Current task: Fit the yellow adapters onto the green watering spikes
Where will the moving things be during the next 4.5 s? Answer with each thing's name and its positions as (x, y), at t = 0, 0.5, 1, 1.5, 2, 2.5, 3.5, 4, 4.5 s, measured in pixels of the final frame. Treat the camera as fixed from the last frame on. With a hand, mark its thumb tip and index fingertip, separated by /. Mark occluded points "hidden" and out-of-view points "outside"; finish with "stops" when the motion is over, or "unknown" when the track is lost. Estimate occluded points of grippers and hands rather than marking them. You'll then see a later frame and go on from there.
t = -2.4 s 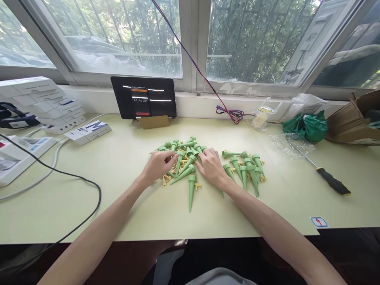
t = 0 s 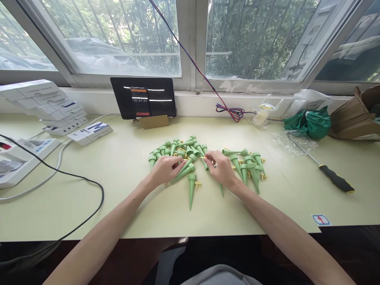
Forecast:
green watering spike: (192, 189) (192, 189) (192, 184) (192, 174) (187, 167) (189, 172) stops
small yellow adapter: (204, 158) (203, 159) (202, 159) (200, 159) (199, 158) (196, 162) (195, 163) stops
left hand: (185, 163)/(178, 171) (195, 179)/(193, 175) (195, 173)/(193, 172) (192, 164)/(192, 163) (186, 154)/(188, 152) (188, 158)/(192, 156) (192, 162)/(193, 158) stops
right hand: (205, 159)/(204, 160) (205, 160)/(204, 160) (204, 161)/(203, 161) (204, 160)/(202, 161) (204, 159)/(201, 160) (200, 162)/(197, 163) (198, 162)/(194, 166) (197, 164)/(194, 163) (196, 162)/(197, 172)

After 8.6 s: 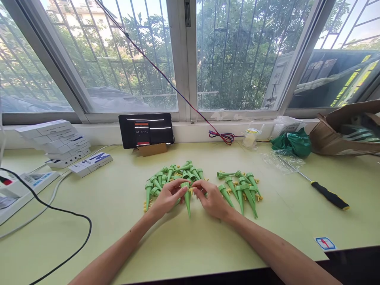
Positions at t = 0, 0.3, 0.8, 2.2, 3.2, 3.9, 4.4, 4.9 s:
right hand: (194, 189)/(191, 190) (195, 188)/(194, 193) (195, 190)/(193, 191) (193, 191)/(194, 193) (196, 189)/(200, 201) (195, 189)/(201, 202) (195, 188)/(198, 197) (196, 189)/(198, 197)

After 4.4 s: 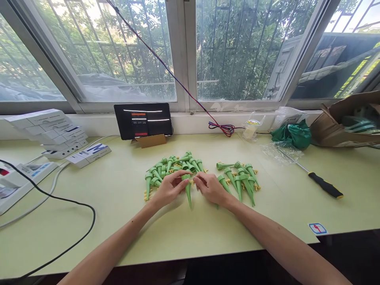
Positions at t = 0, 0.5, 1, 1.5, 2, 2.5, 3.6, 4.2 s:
green watering spike: (188, 190) (188, 191) (188, 191) (187, 191) (188, 190) (189, 192) (193, 196) (218, 166)
left hand: (190, 180)/(191, 175) (190, 181)/(192, 176) (191, 181)/(192, 177) (191, 181)/(192, 177) (190, 181)/(192, 176) (190, 181)/(191, 177) (187, 180)/(190, 183) (185, 179)/(184, 188)
right hand: (194, 178)/(196, 187) (194, 179)/(197, 187) (194, 179)/(197, 188) (194, 179)/(198, 189) (194, 177)/(198, 189) (191, 185)/(192, 179) (190, 190)/(188, 181) (216, 169)/(215, 166)

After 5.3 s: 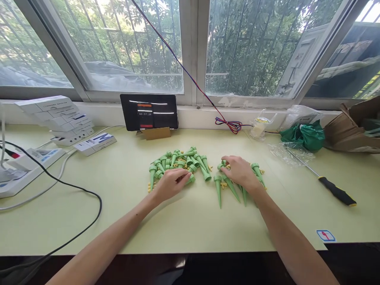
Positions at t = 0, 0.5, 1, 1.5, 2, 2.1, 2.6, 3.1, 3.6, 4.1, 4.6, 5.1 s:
green watering spike: (189, 180) (189, 180) (189, 180) (190, 182) (193, 180) (193, 178) (188, 172) (191, 176) (187, 175) stops
left hand: (190, 175)/(186, 183) (189, 174)/(188, 178) (191, 183)/(191, 179) (189, 185)/(193, 179) (192, 178)/(193, 174) (190, 173)/(191, 173) (190, 173)/(190, 173) (192, 179)/(192, 176) (191, 174)/(193, 166) (190, 171)/(190, 164) stops
right hand: (223, 167)/(221, 162) (217, 163)/(216, 161) (197, 181)/(192, 179) (200, 185)/(191, 179) (196, 184)/(193, 179) (196, 183)/(194, 177) (196, 179)/(193, 173) (196, 180)/(190, 169) (202, 172)/(196, 164) (213, 167)/(207, 164) (213, 171)/(205, 165) (211, 171)/(205, 166)

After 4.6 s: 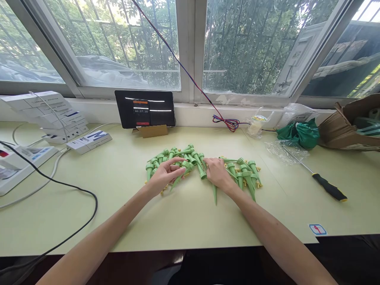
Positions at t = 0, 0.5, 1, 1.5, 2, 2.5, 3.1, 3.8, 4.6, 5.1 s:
green watering spike: (182, 173) (181, 173) (181, 174) (180, 173) (180, 173) (180, 174) (182, 178) (184, 180) stops
small yellow adapter: hidden hidden (202, 166) (201, 166) (201, 166) (191, 173) stops
left hand: (186, 169)/(187, 162) (186, 169)/(187, 162) (186, 169)/(188, 163) (185, 166)/(186, 161) (184, 165)/(185, 161) (186, 166)/(185, 163) (187, 168)/(185, 165) (187, 169)/(184, 168) stops
right hand: (210, 169)/(203, 163) (209, 169)/(202, 165) (205, 170)/(202, 165) (207, 169)/(201, 170) (206, 167)/(199, 169) (194, 175)/(188, 175) (195, 172)/(191, 175) (195, 172)/(191, 175) (194, 173)/(193, 179) (195, 173)/(195, 180)

